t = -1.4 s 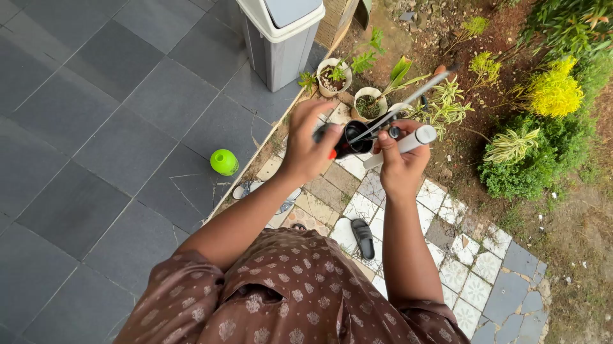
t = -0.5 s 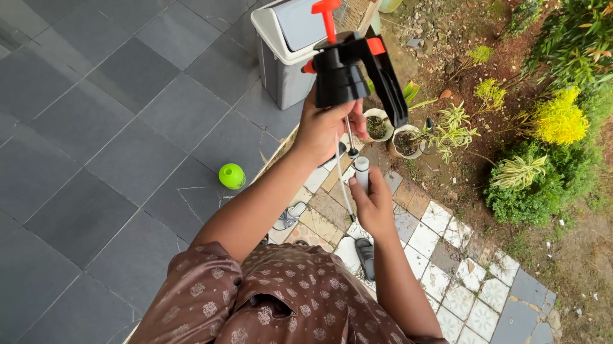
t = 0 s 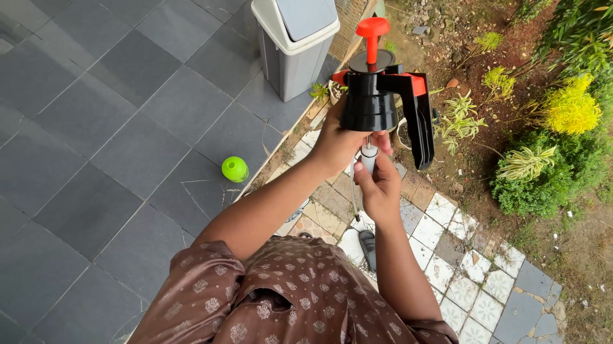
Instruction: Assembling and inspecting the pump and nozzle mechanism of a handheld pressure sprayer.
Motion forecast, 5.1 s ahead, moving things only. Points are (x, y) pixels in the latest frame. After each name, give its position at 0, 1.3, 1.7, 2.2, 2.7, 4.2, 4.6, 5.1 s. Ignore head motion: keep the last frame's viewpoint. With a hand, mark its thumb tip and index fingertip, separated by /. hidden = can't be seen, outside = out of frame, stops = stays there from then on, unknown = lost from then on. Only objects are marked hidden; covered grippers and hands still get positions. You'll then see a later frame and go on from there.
black and orange sprayer head: (372, 98) (355, 78) (375, 105) (378, 114) (362, 128) (344, 136) (359, 125) (350, 129)
left hand: (380, 124)/(377, 106) (364, 102)/(361, 89) (377, 122)/(377, 102) (367, 140)/(372, 112) (338, 136)/(357, 100) (331, 121)/(341, 108) (348, 140)/(352, 95) (344, 131)/(340, 116)
right hand: (357, 165)/(357, 156) (349, 172)/(350, 158) (356, 163)/(360, 146) (366, 157)/(372, 142) (356, 160)/(365, 150) (344, 161)/(352, 157) (352, 155)/(376, 134) (354, 159)/(365, 145)

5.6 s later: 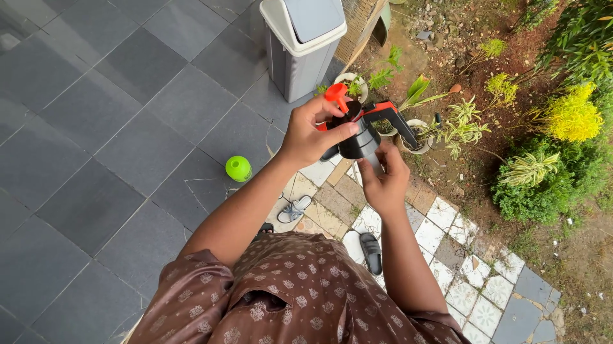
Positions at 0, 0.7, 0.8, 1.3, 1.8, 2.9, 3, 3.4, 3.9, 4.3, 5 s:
black and orange sprayer head: (354, 131) (335, 126) (334, 124) (327, 133) (378, 190) (485, 294) (477, 289) (496, 313) (512, 299) (501, 288) (496, 283)
white pump cylinder: (374, 163) (357, 147) (357, 145) (369, 161) (404, 223) (479, 333) (480, 331) (483, 305) (486, 265) (471, 237) (473, 235)
left hand: (352, 131)/(343, 119) (320, 114)/(320, 101) (314, 115)/(317, 102) (315, 133)/(314, 115) (365, 162)/(377, 162) (484, 297)/(490, 266) (475, 290)/(480, 261) (474, 327)/(509, 281) (480, 288)/(478, 288) (495, 286)/(493, 263) (496, 273)/(494, 261)
right hand: (360, 159)/(374, 147) (326, 153)/(354, 117) (327, 151)/(351, 113) (369, 177)/(383, 161) (419, 219)/(411, 216) (471, 336)/(475, 326) (473, 332)/(479, 323) (478, 324)/(524, 292) (522, 321)/(553, 331) (505, 315)/(528, 310) (510, 316)/(512, 298)

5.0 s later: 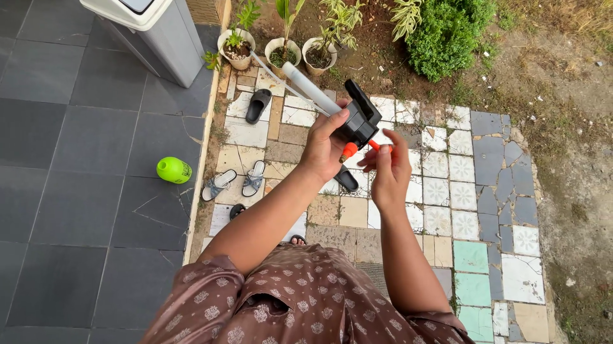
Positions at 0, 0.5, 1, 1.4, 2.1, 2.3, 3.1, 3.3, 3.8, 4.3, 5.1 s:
black and orange sprayer head: (356, 124) (361, 126) (355, 131) (351, 129) (349, 127) (350, 127) (301, 130) (288, 113) (258, 82) (256, 78) (264, 80)
white pump cylinder: (311, 89) (317, 93) (343, 76) (323, 90) (322, 88) (318, 88) (333, 119) (329, 120) (301, 110) (304, 116) (309, 114)
left hand: (341, 112)/(346, 105) (351, 120)/(354, 114) (352, 135)/(353, 123) (340, 123)/(355, 127) (343, 122)/(354, 130) (348, 124)/(354, 127) (303, 149)/(295, 114) (281, 131)/(282, 99) (249, 91)/(264, 72) (251, 85)/(264, 70) (254, 90)/(273, 71)
right hand: (381, 147)/(382, 132) (377, 143)/(379, 144) (347, 158)/(362, 152) (343, 157)/(367, 140) (354, 155)/(364, 139) (354, 152)/(372, 135) (348, 119)/(350, 102) (350, 115)/(351, 119) (301, 118)/(320, 117) (328, 113)/(329, 111) (321, 132)/(332, 124)

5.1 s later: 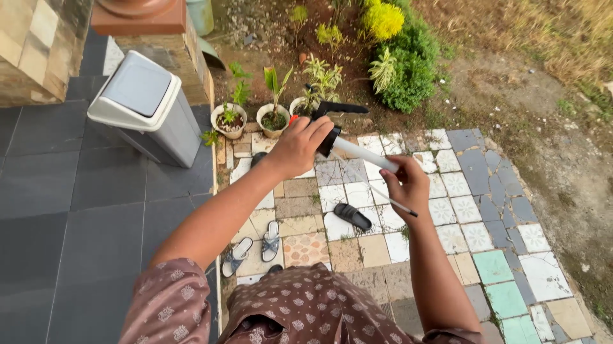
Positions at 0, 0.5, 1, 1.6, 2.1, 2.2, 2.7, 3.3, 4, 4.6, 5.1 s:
black and orange sprayer head: (322, 134) (342, 142) (349, 151) (370, 151) (348, 161) (342, 157) (341, 153) (352, 161) (328, 163) (239, 198) (223, 195)
white pump cylinder: (366, 155) (378, 165) (386, 179) (396, 187) (379, 191) (376, 186) (371, 186) (381, 195) (353, 192) hidden hidden
left hand: (312, 143)/(331, 125) (327, 151)/(350, 132) (335, 156)/(359, 143) (340, 112)/(325, 97) (346, 128)/(335, 135) (333, 118)/(329, 136) (335, 131)/(329, 136) (344, 155)/(349, 139) (320, 158)/(319, 146) (247, 202)/(226, 198) (233, 248)/(227, 246)
right hand: (382, 169)/(388, 160) (404, 171)/(397, 187) (393, 188)/(398, 180) (403, 199)/(403, 197) (393, 204)/(390, 203) (389, 199)/(394, 195) (382, 201)/(389, 192) (382, 200)/(387, 193) (356, 199)/(355, 202) (243, 220)/(247, 189) (232, 200)/(228, 189)

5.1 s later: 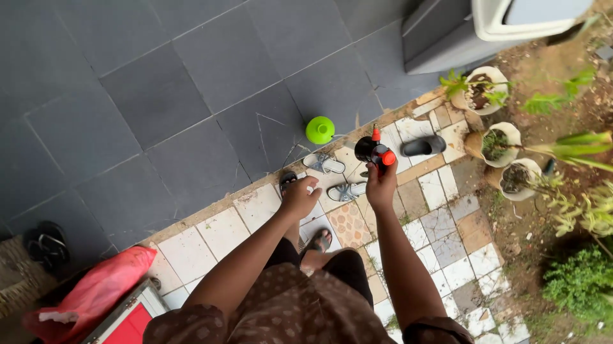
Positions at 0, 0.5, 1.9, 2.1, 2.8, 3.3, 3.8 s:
black and orange sprayer head: (372, 151) (344, 130) (319, 141) (322, 143) (319, 143) (319, 141) (324, 139)
left hand: (321, 190)/(317, 180) (316, 162)/(313, 157) (326, 150)/(318, 134) stops
right hand: (371, 163)/(382, 153) (346, 140)/(355, 128) (338, 127)/(339, 126) (332, 138)/(330, 132) (329, 139)/(326, 135) (326, 138)/(324, 135) (331, 141)/(330, 147)

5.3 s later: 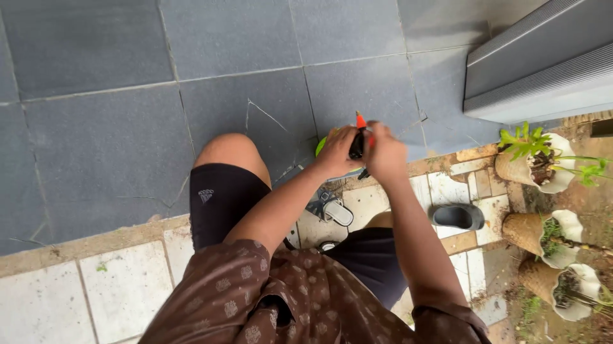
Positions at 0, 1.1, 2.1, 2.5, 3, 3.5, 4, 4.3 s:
right hand: (377, 133)/(377, 123) (381, 133)/(380, 123) (405, 121)/(403, 111) (385, 123)/(391, 108) (419, 98)/(422, 86) (383, 143)/(406, 111) (370, 149)/(371, 134) (371, 137)/(390, 114)

